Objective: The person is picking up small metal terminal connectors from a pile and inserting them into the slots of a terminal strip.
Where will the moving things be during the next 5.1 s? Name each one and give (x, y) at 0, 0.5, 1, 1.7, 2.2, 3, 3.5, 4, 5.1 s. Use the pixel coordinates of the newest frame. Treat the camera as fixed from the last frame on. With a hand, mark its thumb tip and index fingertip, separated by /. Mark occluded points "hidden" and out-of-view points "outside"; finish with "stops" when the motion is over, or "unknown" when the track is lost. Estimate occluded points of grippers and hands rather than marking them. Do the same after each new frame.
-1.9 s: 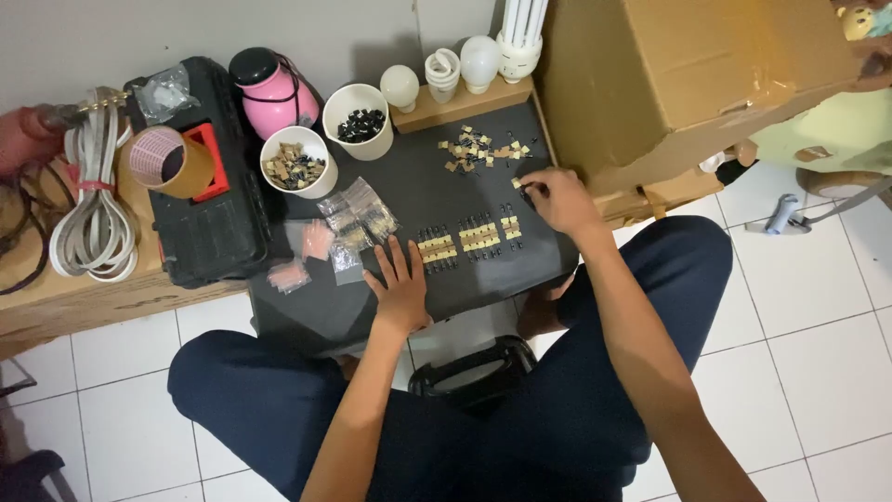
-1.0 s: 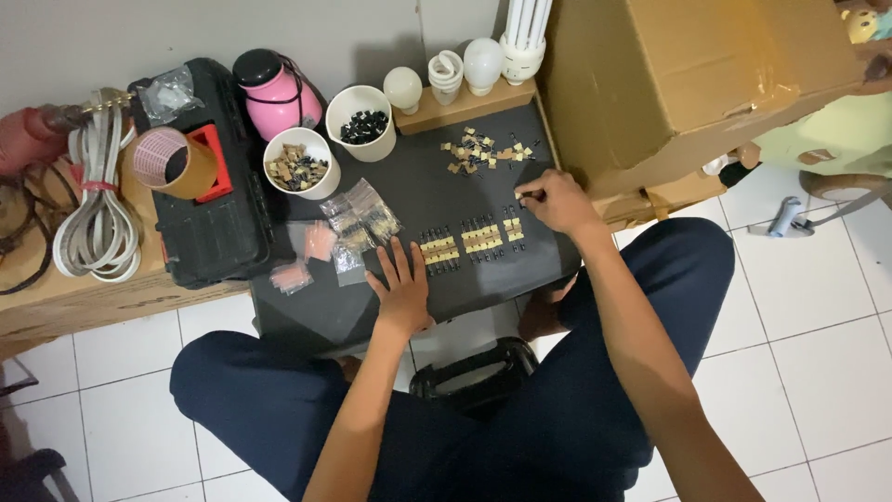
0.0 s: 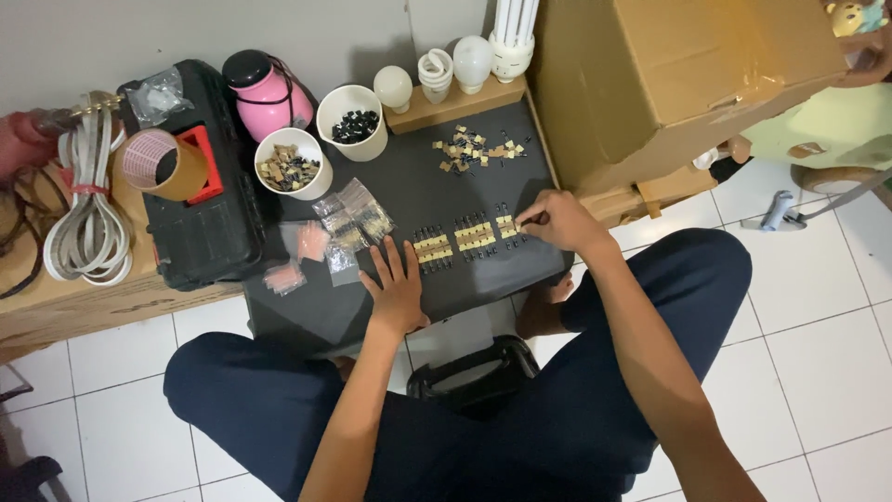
small brass terminal connector: hidden hidden hidden (518, 149) (522, 161) (516, 201) stops
right hand: (523, 227)/(513, 220) (521, 229)/(512, 222) (521, 230)/(514, 222) (520, 168)/(528, 146) (524, 165)/(532, 170) (523, 223)/(520, 217) (522, 228)/(512, 226) (521, 231)/(514, 228) (528, 191)/(522, 185)

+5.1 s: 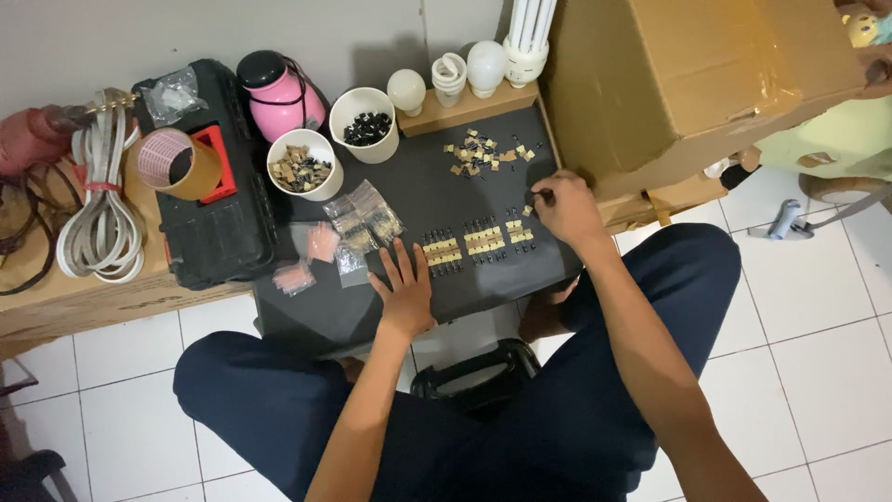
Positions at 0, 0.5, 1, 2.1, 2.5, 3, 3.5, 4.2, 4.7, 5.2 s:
small brass terminal connector: hidden hidden hidden (516, 171) (529, 176) (531, 178) (518, 179) (529, 198) (539, 227) (535, 232)
right hand: (538, 196)/(532, 190) (530, 213)/(522, 200) (528, 217)/(518, 207) (513, 173)/(516, 172) (532, 175)/(530, 175) (535, 179)/(536, 176) (532, 177)/(527, 173) (533, 196)/(525, 197) (546, 225)/(541, 225) (541, 234)/(533, 228)

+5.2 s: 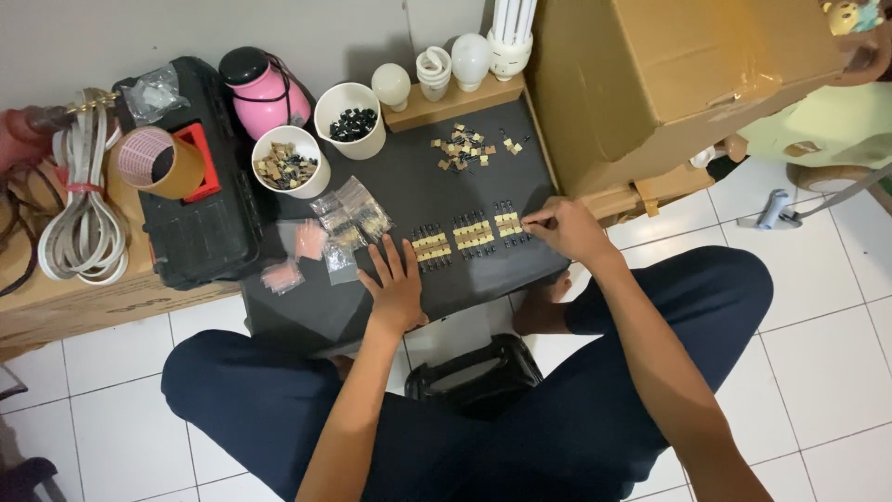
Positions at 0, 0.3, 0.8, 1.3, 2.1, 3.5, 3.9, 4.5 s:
small brass terminal connector: (516, 148) (516, 148) (516, 148) (516, 149) (521, 188) hidden hidden hidden
small brass terminal connector: (507, 142) (507, 142) (507, 142) (507, 142) (507, 142) (507, 142) (511, 149) (523, 173)
right hand: (530, 227)/(521, 221) (528, 227)/(519, 221) (516, 188)/(519, 169) (517, 150)/(533, 149) (521, 193)/(517, 178) (522, 149)/(504, 128) (518, 151)/(513, 143) (527, 172)/(530, 180)

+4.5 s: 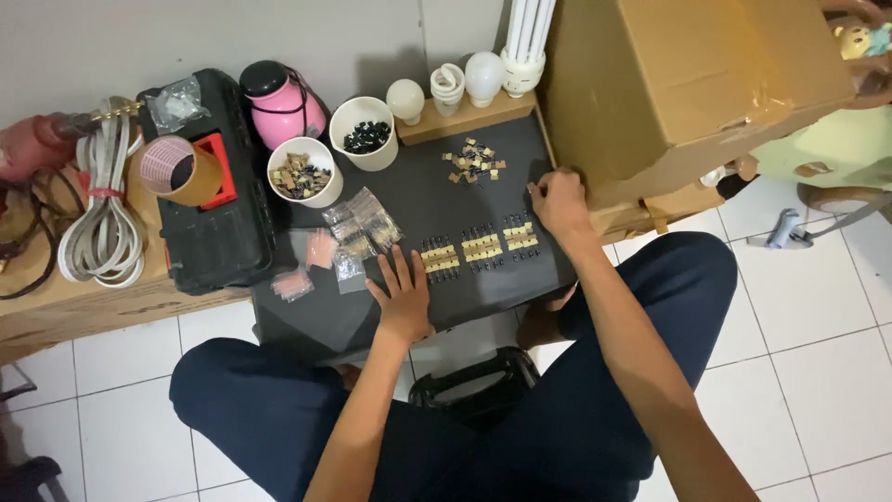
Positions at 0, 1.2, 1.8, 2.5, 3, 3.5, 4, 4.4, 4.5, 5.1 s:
small brass terminal connector: (531, 188) (540, 233) (542, 238) hidden hidden hidden hidden hidden hidden hidden
small brass terminal connector: (493, 174) (493, 174) (493, 174) (494, 177) (496, 169) (497, 173) (530, 199) (535, 209) stops
right hand: (535, 187)/(538, 195) (548, 234)/(539, 230) (539, 236)/(538, 235) (500, 176)/(495, 166) (494, 175)/(495, 153) (496, 175)/(496, 164) (533, 197)/(528, 189) (539, 209)/(529, 196) (540, 210)/(530, 197) (537, 218)/(532, 200)

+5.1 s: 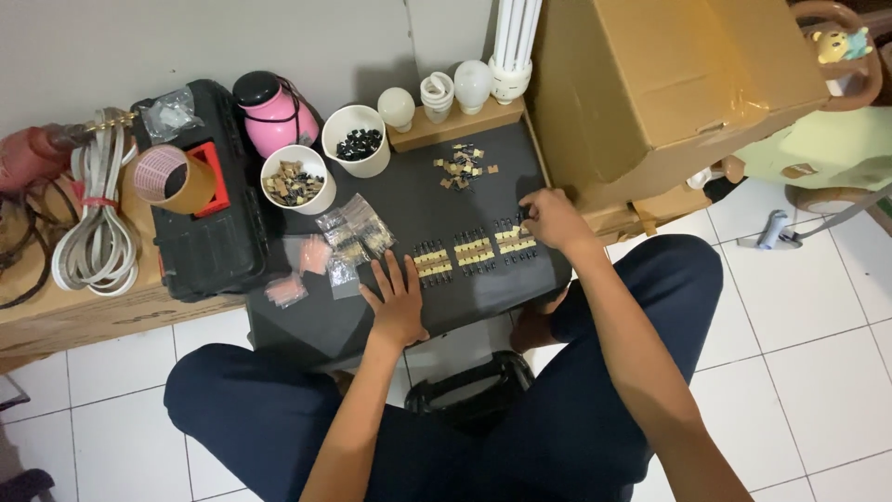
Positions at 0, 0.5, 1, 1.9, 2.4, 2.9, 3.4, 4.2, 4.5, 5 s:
small brass terminal connector: (492, 169) (494, 172) (499, 172) (421, 220) (418, 225) (411, 230) stops
left hand: (425, 338)/(409, 258) (423, 336)/(413, 260) (422, 334)/(409, 260) (427, 306)/(404, 257) (422, 290)/(400, 250) (402, 266)/(406, 241) (401, 264)/(410, 237) (400, 268)/(411, 235) (401, 263)/(410, 234) (399, 260)/(408, 230)
right hand: (527, 222)/(523, 205) (498, 178)/(490, 169) (503, 172)/(499, 170) (422, 215)/(412, 208) (418, 221)/(415, 222) (413, 221)/(411, 225) (414, 216)/(411, 217) (459, 194)/(460, 192) (457, 197)/(458, 197) (450, 190)/(444, 188)

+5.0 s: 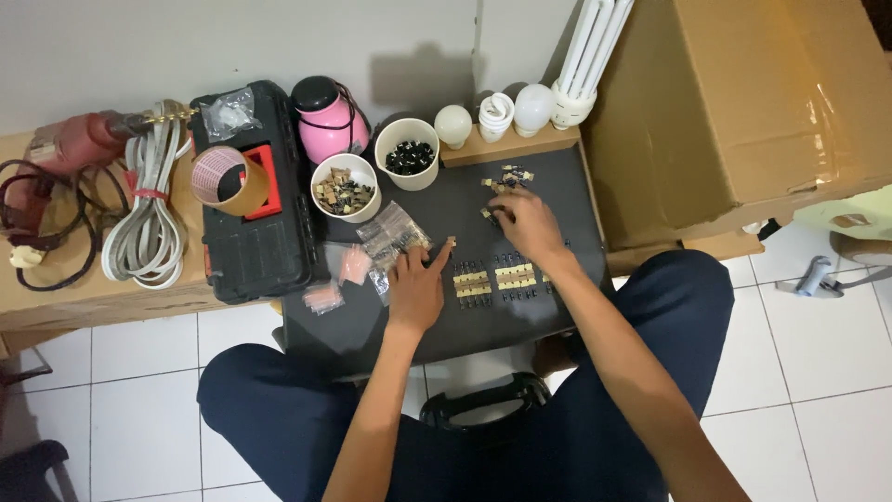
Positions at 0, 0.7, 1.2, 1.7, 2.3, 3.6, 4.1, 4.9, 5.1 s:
small brass terminal connector: (485, 212) (463, 240) stops
small brass terminal connector: hidden hidden hidden hidden hidden (486, 227) (485, 229) (480, 238) (468, 241)
right hand: (496, 212)/(489, 209) (468, 242)/(465, 239) (462, 241)/(461, 240) (463, 244)/(464, 242) (463, 238)/(460, 237) (491, 232)/(494, 231) (485, 237)/(483, 225) (485, 234)/(482, 233) (476, 240)/(472, 237)

